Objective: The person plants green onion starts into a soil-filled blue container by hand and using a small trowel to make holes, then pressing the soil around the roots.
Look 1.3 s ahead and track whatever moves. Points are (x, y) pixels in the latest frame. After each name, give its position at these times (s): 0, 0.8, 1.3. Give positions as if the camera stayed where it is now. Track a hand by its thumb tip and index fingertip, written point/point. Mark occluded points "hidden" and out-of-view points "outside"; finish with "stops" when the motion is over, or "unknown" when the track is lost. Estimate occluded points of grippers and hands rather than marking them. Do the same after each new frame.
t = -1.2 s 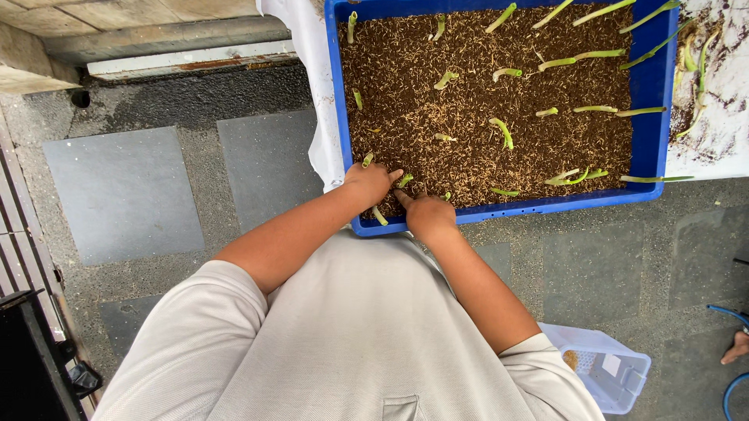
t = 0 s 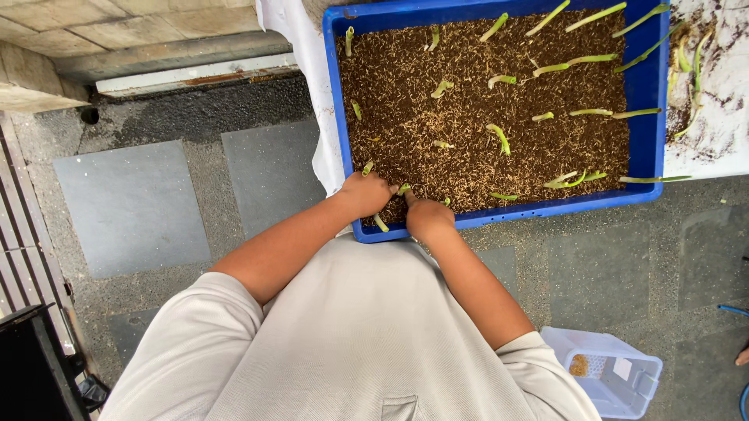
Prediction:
left hand: (379, 194)/(387, 193) (376, 197)/(373, 202) (378, 190)/(390, 174)

